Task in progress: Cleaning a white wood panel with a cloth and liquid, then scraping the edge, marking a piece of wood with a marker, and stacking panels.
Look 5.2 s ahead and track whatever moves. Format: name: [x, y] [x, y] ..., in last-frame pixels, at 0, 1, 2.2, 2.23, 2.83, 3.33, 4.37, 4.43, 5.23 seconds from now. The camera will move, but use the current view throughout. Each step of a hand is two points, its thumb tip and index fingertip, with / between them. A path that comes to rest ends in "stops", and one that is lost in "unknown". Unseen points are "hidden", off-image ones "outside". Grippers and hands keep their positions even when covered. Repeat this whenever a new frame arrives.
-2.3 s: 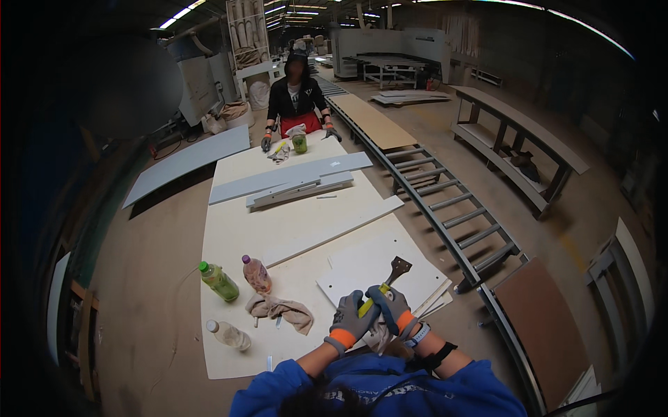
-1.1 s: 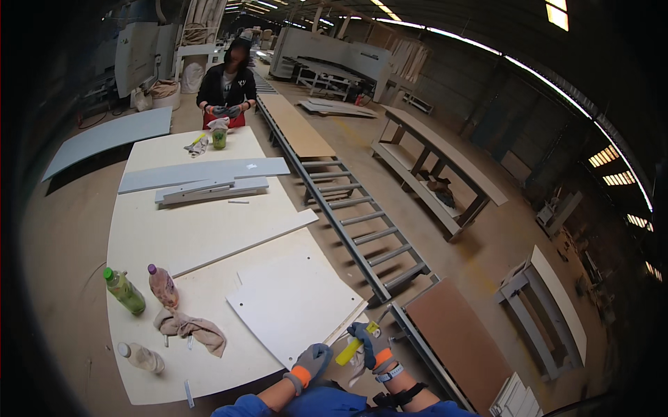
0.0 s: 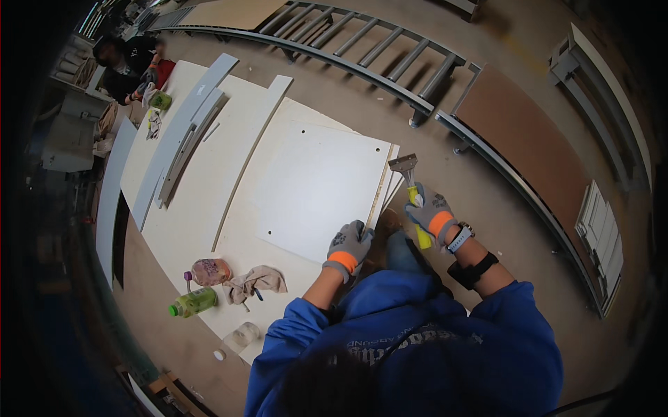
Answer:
yellow-handled metal scraper: [413, 192] [369, 150] [394, 158] [398, 155] [420, 165] [411, 165] [381, 155] [370, 150] [318, 137]
left hand: [370, 233]/[359, 227] [323, 186]/[313, 191] [339, 173]/[323, 180] [338, 177]/[317, 184] [346, 215]/[300, 214] [347, 219]/[300, 216] [351, 213]/[304, 212] [350, 213]/[305, 212] [352, 219]/[309, 218]
right hand: [405, 207]/[415, 190] [373, 155]/[363, 163] [401, 173]/[389, 143] [403, 171]/[392, 140] [432, 175]/[418, 156] [422, 175]/[407, 156] [390, 160]/[379, 150] [377, 155]/[368, 146] [325, 139]/[318, 134]

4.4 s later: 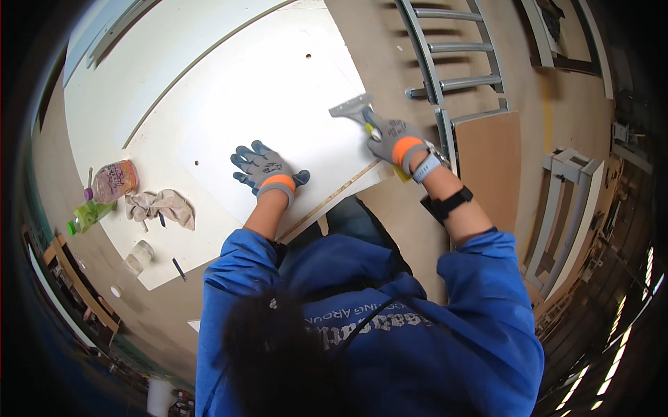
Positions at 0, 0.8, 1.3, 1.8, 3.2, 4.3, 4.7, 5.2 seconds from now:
yellow-handled metal scraper: [368, 126] [324, 69] [335, 42] [278, 63] [399, 143] [372, 155] [326, 188] [288, 222]
left hand: [301, 175]/[250, 145] [298, 183]/[251, 154] [305, 183]/[256, 159] [310, 180]/[265, 155] [270, 197]/[224, 207] [340, 273]/[329, 286] [353, 277]/[347, 288] [325, 296]/[319, 304]
right hand: [372, 140]/[368, 117] [330, 81]/[324, 63] [352, 41]/[330, 39] [298, 51]/[276, 63] [415, 155]/[386, 125] [394, 151]/[366, 151] [343, 184]/[318, 185] [301, 225]/[277, 215]

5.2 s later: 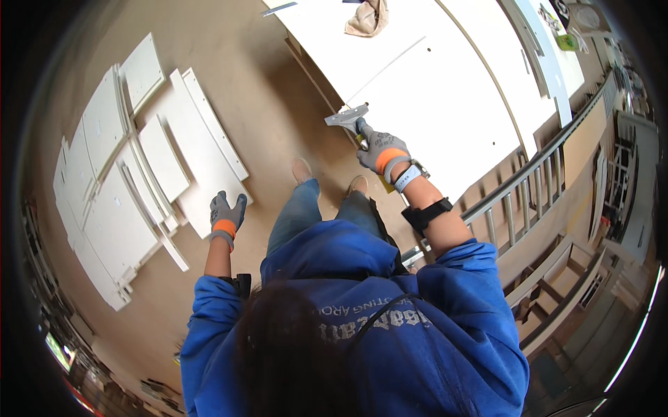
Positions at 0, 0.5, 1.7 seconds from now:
yellow-handled metal scraper: [359, 137] [349, 135] [386, 89]
left hand: [242, 197]/[220, 193] [302, 130]/[292, 116] [336, 138]/[330, 131]
right hand: [363, 151]/[361, 124] [342, 147]/[360, 127] [372, 93]/[389, 94]

